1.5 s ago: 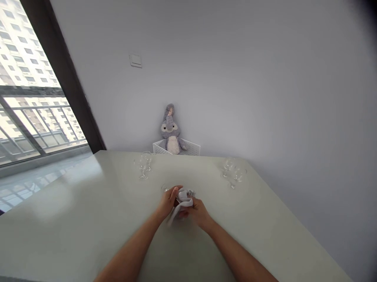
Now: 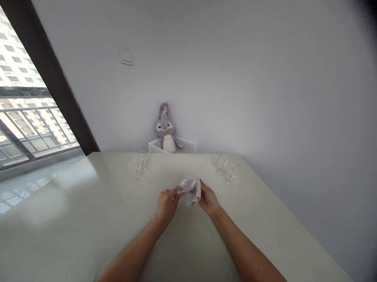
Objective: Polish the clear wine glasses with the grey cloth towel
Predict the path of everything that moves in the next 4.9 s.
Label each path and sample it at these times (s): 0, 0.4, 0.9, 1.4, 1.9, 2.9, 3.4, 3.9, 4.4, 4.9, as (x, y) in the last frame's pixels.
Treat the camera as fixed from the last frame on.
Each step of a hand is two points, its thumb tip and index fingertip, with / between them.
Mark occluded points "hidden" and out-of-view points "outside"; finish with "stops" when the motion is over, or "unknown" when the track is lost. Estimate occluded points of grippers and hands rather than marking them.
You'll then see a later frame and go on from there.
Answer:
grey cloth towel: (191, 191) (188, 196) (181, 195) (169, 209) (169, 209) (169, 209) (164, 201) (200, 194) (190, 211) (187, 220)
clear wine glass: (187, 186) (191, 185) (162, 186) (184, 205) (241, 185) (235, 182) stops
clear wine glass: (138, 170) (138, 170) (138, 170) (138, 170) (138, 170) (138, 170) (137, 172) (165, 176) (178, 189) (183, 191)
left hand: (180, 194)/(181, 188) (182, 198)/(187, 190) (160, 182)/(156, 178) (191, 217)/(180, 192) (154, 183)/(152, 178) (136, 181)/(134, 179) (126, 174)/(135, 171) (159, 176)/(160, 177) (180, 192)/(178, 183) (183, 198)/(183, 182)
right hand: (200, 181)/(194, 183) (185, 193)/(183, 190) (186, 203)/(178, 195) (183, 200)/(183, 195) (232, 190)/(234, 198) (198, 212)/(197, 214) (168, 216)/(168, 215) (205, 186)/(203, 186) (186, 200)/(182, 191) (188, 201)/(183, 193)

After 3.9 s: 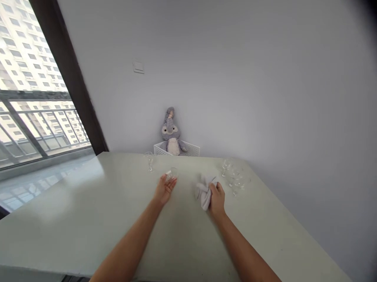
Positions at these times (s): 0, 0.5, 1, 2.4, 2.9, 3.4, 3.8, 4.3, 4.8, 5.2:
grey cloth towel: (204, 193) (194, 209) (191, 217) (192, 210) (196, 211) (208, 180) (194, 196) (208, 206) (198, 195) (189, 208)
clear wine glass: (171, 175) (183, 187) (188, 188) (191, 191) (191, 195) (182, 186) (194, 189) (200, 190) (203, 185) (186, 191)
left hand: (165, 175)/(166, 176) (184, 190)/(183, 182) (187, 196)/(188, 182) (183, 191)/(186, 182) (183, 198)/(186, 191) (176, 191)/(178, 186) (187, 200)/(187, 203) (192, 200)/(192, 196) (190, 200)/(194, 198) (189, 194)/(184, 182)
right hand: (208, 185)/(207, 186) (190, 198)/(187, 190) (192, 198)/(188, 191) (191, 199)/(190, 197) (197, 206)/(193, 206) (207, 193)/(202, 180) (195, 193)/(190, 192) (213, 184)/(203, 190) (194, 195)/(194, 189) (190, 205)/(186, 202)

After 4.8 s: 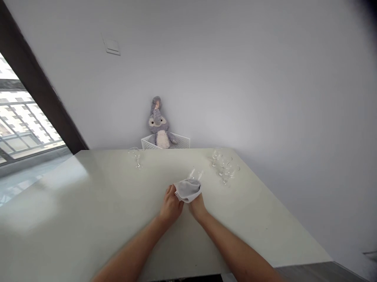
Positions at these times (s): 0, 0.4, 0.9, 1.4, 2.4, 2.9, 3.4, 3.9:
grey cloth towel: (188, 190) (180, 203) (173, 211) (176, 207) (176, 207) (176, 207) (169, 208) (172, 208)
clear wine glass: (193, 180) (176, 187) (150, 179) (185, 198) (238, 175) (234, 181) stops
left hand: (181, 196)/(185, 193) (179, 190)/(174, 177) (149, 175)/(141, 174) (188, 213)/(179, 186) (176, 188)/(173, 179) (169, 184)/(166, 177) (141, 174)/(140, 173) (129, 158)/(136, 157)
right hand: (185, 190)/(184, 184) (181, 200)/(177, 197) (179, 207)/(170, 200) (185, 196)/(184, 196) (233, 188)/(235, 190) (213, 181)/(216, 174) (170, 207)/(172, 199) (173, 202)/(173, 207)

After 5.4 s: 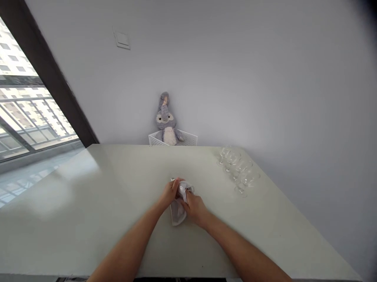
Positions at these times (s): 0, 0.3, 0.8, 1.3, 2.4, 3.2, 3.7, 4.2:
grey cloth towel: (180, 205) (188, 200) (189, 197) (192, 196) (194, 172) (191, 185) (187, 197) (188, 203)
clear wine glass: (183, 187) (183, 180) (185, 181) (184, 182) (184, 176) (191, 175) (177, 180) (181, 188)
left hand: (179, 178)/(185, 179) (184, 183)/(185, 174) (186, 186)/(187, 177) (186, 186)/(185, 175) (176, 184)/(177, 184) (187, 188)/(190, 190) (180, 178)/(182, 176) (187, 190)/(176, 176)
right hand: (181, 197)/(181, 191) (192, 186)/(187, 183) (192, 185)/(187, 184) (193, 183)/(188, 183) (190, 190)/(187, 178) (191, 184)/(190, 180) (187, 189)/(185, 189) (187, 187)/(180, 190)

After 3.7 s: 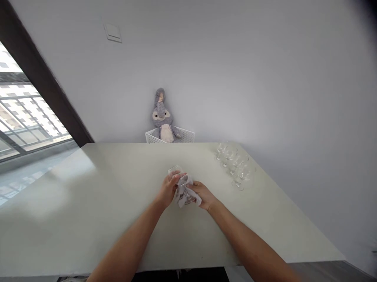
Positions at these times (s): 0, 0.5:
clear wine glass: (176, 176) (180, 184)
left hand: (178, 175)/(180, 173) (185, 186)/(174, 172)

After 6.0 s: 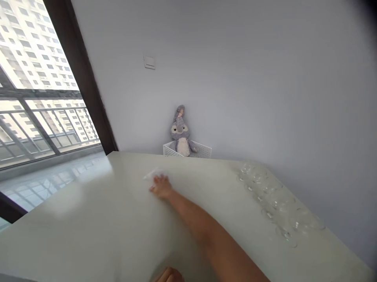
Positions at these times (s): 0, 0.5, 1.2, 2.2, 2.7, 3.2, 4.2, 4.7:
grey cloth towel: (156, 177) (172, 215) (215, 259) (189, 258) stops
clear wine glass: (278, 207) (278, 207) (278, 207) (278, 207) (265, 201) (204, 185) (163, 166) (163, 165)
clear wine glass: (297, 228) (297, 228) (297, 228) (297, 228) (230, 203) (163, 176) (156, 172) (156, 173)
right hand: (151, 189)/(155, 180) (179, 231)/(172, 219) (280, 267)/(269, 253) (288, 221)/(294, 209) (262, 211)/(261, 204) (200, 191)/(200, 191) (168, 178)/(168, 171) (256, 209)/(257, 204)

